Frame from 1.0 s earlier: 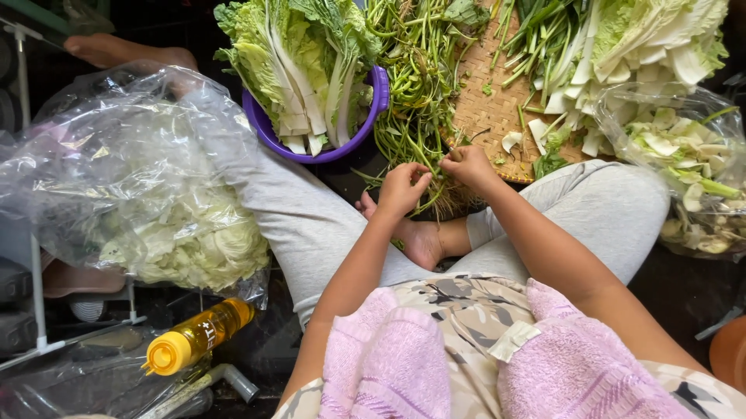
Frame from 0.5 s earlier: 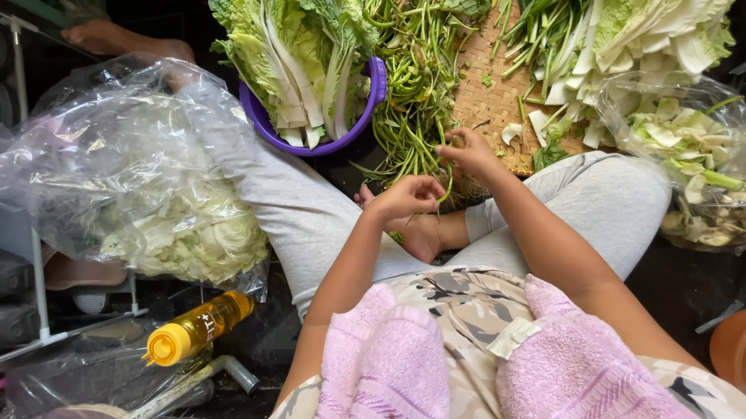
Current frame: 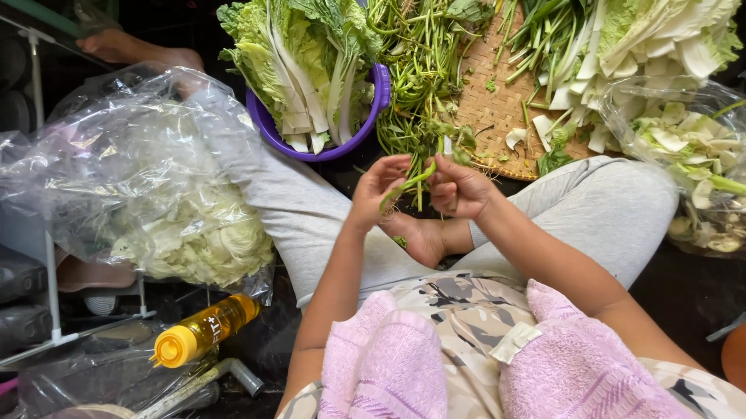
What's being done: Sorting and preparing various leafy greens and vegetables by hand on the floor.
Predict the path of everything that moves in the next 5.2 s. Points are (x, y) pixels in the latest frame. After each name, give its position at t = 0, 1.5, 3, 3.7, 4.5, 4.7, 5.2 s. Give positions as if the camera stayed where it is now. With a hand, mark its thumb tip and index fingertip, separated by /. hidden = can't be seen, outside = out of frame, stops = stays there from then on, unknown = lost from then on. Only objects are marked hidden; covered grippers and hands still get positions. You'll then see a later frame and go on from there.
small paring knife: (448, 157) (435, 195) (502, 167) (482, 152) (445, 145) (449, 133) (448, 142)
green water spinach stem: (414, 180) (361, 186) (458, 125) (425, 171) (430, 176) (430, 175) (419, 175)
left hand: (410, 181)/(408, 155) (412, 162)/(410, 164) (445, 165)/(445, 154) (427, 164)/(428, 152) (431, 176)/(428, 163) (433, 181)/(431, 170) (423, 180)/(420, 167)
right hand: (437, 157)/(430, 163) (432, 165)/(430, 163) (473, 183)/(478, 174) (452, 158)/(456, 152) (432, 149)/(436, 142) (444, 140)/(447, 144) (434, 159)/(438, 160)

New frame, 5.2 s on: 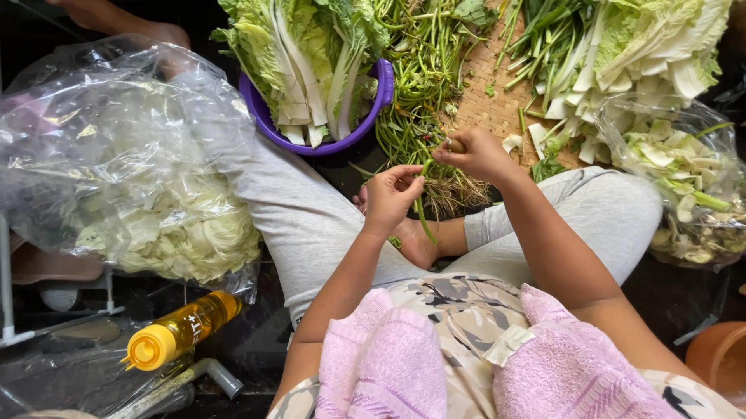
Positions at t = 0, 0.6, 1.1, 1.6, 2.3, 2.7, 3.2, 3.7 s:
small paring knife: (452, 144) (459, 164) (464, 181) (547, 35) (468, 134) (447, 164) (420, 199) (428, 200)
green water spinach stem: (422, 177) (385, 183) (426, 173) (517, 41) (498, 55) stops
long thin water spinach stem: hidden hidden hidden hidden (403, 170) (397, 156) (351, 148) (378, 141)
left hand: (425, 181)/(423, 168) (378, 157)/(378, 148) (419, 147)/(416, 138) (395, 137)/(391, 132) (402, 177)/(398, 175) (389, 181)/(386, 174) (408, 168)/(403, 168) (429, 183)/(424, 180)
right hand: (438, 161)/(442, 162) (462, 174)/(462, 171) (437, 191)/(432, 184) (516, 44)/(516, 45) (450, 146)/(450, 138) (439, 160)/(422, 171) (426, 194)/(413, 176) (429, 181)/(420, 186)

